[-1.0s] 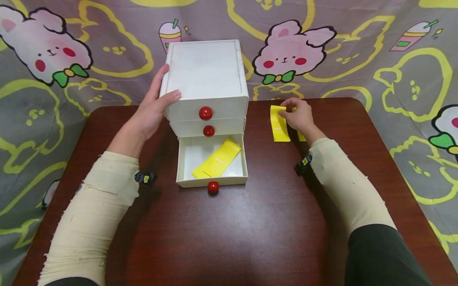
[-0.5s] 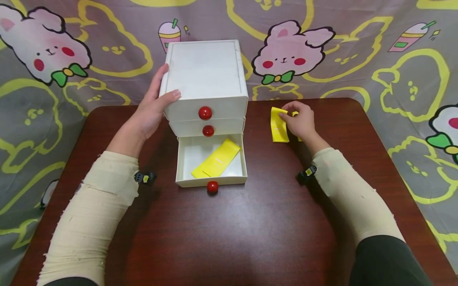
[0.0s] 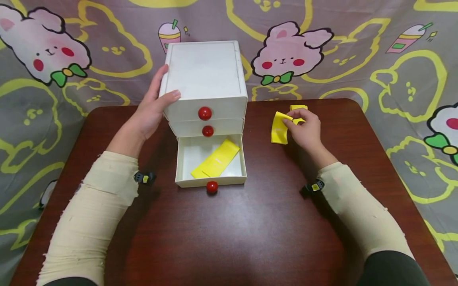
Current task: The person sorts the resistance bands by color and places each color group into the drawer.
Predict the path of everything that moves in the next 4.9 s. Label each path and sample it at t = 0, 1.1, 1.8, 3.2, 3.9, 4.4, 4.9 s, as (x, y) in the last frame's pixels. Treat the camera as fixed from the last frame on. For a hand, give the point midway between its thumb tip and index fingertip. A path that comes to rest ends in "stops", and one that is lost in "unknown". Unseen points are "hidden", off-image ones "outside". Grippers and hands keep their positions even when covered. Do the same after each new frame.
yellow resistance band: (280, 128) (271, 134) (229, 146) (214, 161) (217, 159) stops
right hand: (286, 117) (287, 124) (239, 136) (221, 149) (253, 142) (290, 119) (301, 101)

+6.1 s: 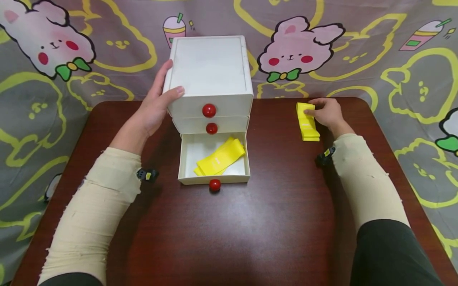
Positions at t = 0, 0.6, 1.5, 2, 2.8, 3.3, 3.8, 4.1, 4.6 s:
yellow resistance band: (307, 122) (308, 122) (312, 125) (304, 128) (253, 138) (211, 161) (206, 162) (209, 161) (220, 159)
right hand: (309, 106) (312, 108) (319, 114) (320, 114) (268, 126) (222, 147) (216, 151) (223, 149) (236, 148)

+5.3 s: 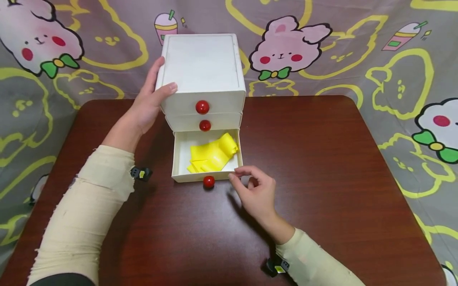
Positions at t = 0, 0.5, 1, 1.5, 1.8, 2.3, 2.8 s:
white drawer with red knob: (208, 157) (208, 157) (207, 158) (208, 152) (207, 148) (206, 143) (207, 138)
right hand: (233, 175) (213, 188) (207, 185) (209, 172) (208, 165) (207, 152) (207, 144)

